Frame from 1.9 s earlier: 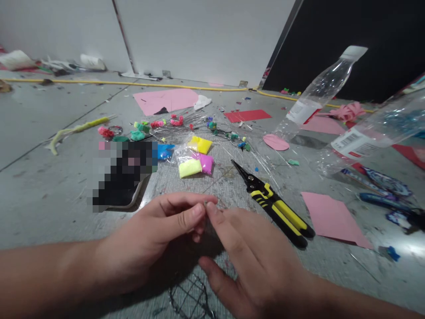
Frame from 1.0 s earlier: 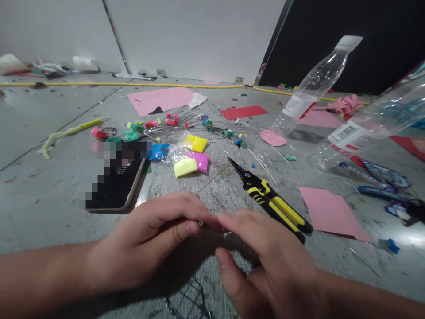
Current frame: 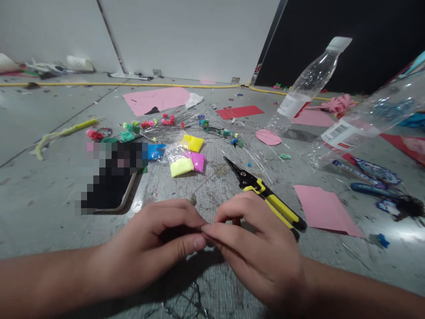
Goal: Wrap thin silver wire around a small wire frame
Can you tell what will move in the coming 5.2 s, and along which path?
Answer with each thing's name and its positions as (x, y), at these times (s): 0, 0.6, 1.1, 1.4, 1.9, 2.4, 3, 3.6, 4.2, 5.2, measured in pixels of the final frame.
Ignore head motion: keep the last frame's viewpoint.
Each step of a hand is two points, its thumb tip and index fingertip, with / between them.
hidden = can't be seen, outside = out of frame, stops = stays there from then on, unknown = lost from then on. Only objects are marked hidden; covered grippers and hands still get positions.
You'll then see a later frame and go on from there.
left hand: (204, 234)/(208, 246) (202, 222)/(208, 230) (195, 198)/(184, 214) (200, 218)/(204, 220) (201, 219)/(203, 228) (205, 233)/(210, 241) (205, 214)/(197, 225) (206, 203)/(194, 207) (198, 203)/(198, 194) (206, 226)/(202, 232)
right hand: (214, 228)/(204, 238) (214, 229)/(199, 228) (214, 213)/(214, 231) (207, 222)/(202, 229) (201, 230)/(204, 237) (212, 228)/(204, 236) (219, 214)/(201, 213) (200, 224)/(202, 236) (196, 231)/(204, 226) (207, 224)/(196, 223)

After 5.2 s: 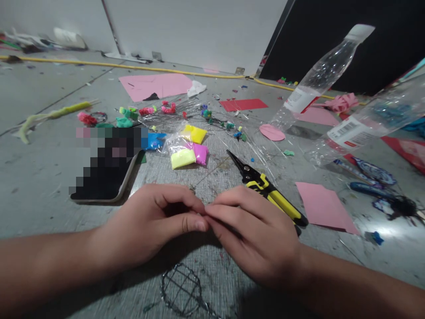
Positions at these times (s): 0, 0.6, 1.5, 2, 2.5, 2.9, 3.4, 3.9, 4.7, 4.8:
small gray-green clay piece: hidden hidden (214, 222) hidden hidden hidden hidden (205, 244) hidden hidden
left hand: (209, 220)/(205, 227) (209, 221)/(210, 228) (204, 209)/(197, 209) (207, 231)/(196, 236) (209, 228)/(198, 234) (207, 228)/(199, 232) (205, 231)/(195, 236) (199, 235)/(187, 246) (209, 223)/(202, 230) (210, 222)/(207, 223)
right hand: (212, 218)/(199, 217) (212, 226)/(203, 233) (205, 227)/(209, 231) (210, 229)/(193, 231) (213, 239)/(198, 240) (211, 226)/(193, 232) (204, 228)/(200, 233) (197, 244)/(203, 238) (212, 229)/(211, 236) (215, 223)/(213, 231)

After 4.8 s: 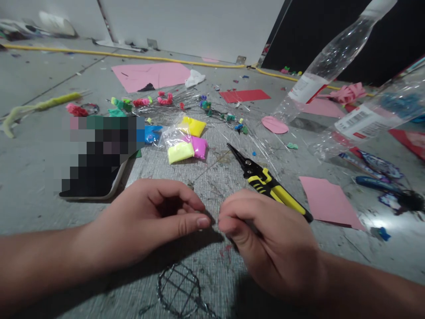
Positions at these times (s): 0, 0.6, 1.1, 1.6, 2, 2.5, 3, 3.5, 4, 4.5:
small gray-green clay piece: hidden hidden hidden hidden (211, 221) hidden hidden hidden (208, 244) hidden
left hand: (208, 220)/(205, 221) (207, 231)/(205, 238) (209, 225)/(203, 234) (208, 225)/(201, 234) (208, 222)/(200, 230) (208, 220)/(207, 221) (209, 224)/(210, 237) (207, 224)/(207, 237) stops
right hand: (214, 222)/(212, 230) (208, 231)/(195, 226) (208, 232)/(191, 228) (206, 230)/(200, 234) (214, 222)/(204, 228) (248, 257)/(243, 270) (212, 242)/(212, 261) (205, 232)/(201, 240) (199, 250)/(205, 249) (207, 236)/(199, 238)

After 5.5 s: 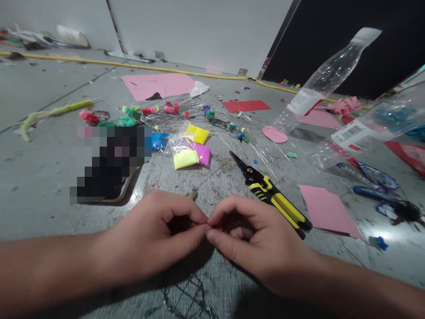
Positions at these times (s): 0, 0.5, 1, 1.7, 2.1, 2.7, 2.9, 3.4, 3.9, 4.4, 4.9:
small gray-green clay piece: hidden hidden (216, 211) (220, 196) (218, 189) (214, 189) (211, 189) (210, 189) (210, 188) (209, 190) (208, 191)
left hand: (206, 226)/(203, 243) (202, 220)/(205, 233) (186, 220)/(198, 225) (197, 221)/(210, 234) (202, 199)/(201, 214) (206, 186)/(205, 198) (208, 187)/(208, 198) (208, 189)/(208, 198) (208, 192)/(208, 198) (211, 193)/(205, 197) (210, 196)/(204, 198)
right hand: (200, 241)/(210, 231) (220, 215)/(222, 213) (213, 228)/(219, 216) (232, 190)/(217, 199) (238, 181)/(213, 194) (247, 185)/(200, 195) (252, 186)/(199, 196) (257, 192)/(199, 193) (247, 201)/(196, 192) (242, 211)/(194, 192) (237, 216)/(195, 187)

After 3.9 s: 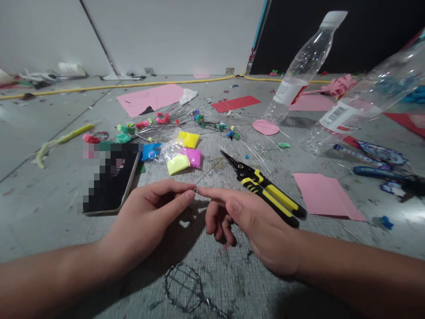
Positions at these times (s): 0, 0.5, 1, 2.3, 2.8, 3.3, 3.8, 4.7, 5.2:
small gray-green clay piece: (196, 190) (195, 192) (195, 193) hidden hidden (202, 215) hidden hidden hidden
left hand: (195, 194)/(198, 199) (199, 194)/(196, 199) (198, 197)/(194, 200) (168, 220)/(204, 212) (163, 212)/(190, 210) (200, 214)/(200, 230) (202, 219)/(205, 236) (199, 208)/(192, 222) (197, 210)/(175, 228)
right hand: (222, 198)/(186, 196) (216, 208)/(183, 195) (213, 212)/(186, 191) (214, 189)/(209, 202) (217, 192)/(215, 205) (205, 222)/(199, 220) (210, 223)/(202, 225) (210, 207)/(208, 212) (204, 214)/(208, 221)

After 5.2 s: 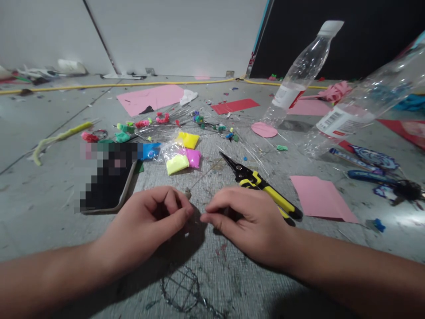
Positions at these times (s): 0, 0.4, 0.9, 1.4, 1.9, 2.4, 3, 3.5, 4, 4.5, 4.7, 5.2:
small gray-green clay piece: hidden hidden hidden hidden (215, 199) (213, 191) (211, 184) (213, 195) (200, 195) (198, 191) (195, 191) (193, 188)
left hand: (195, 210)/(173, 227) (202, 216)/(189, 209) (202, 220)/(202, 224) (199, 230)/(192, 238) (196, 227)/(191, 240) (196, 209)/(202, 216) (198, 213)/(209, 213) (195, 196)/(199, 208) (192, 193)/(197, 201) (192, 193)/(198, 201) (190, 191)/(196, 200) (186, 192)/(194, 196)
right hand: (202, 214)/(206, 221) (199, 222)/(192, 225) (200, 226)/(184, 227) (187, 233)/(194, 230) (205, 201)/(201, 209) (204, 196)/(210, 205) (207, 185)/(208, 192) (206, 192)/(216, 204) (217, 180)/(200, 207) (226, 182)/(192, 209) (228, 188)/(187, 213) (238, 169)/(184, 198)

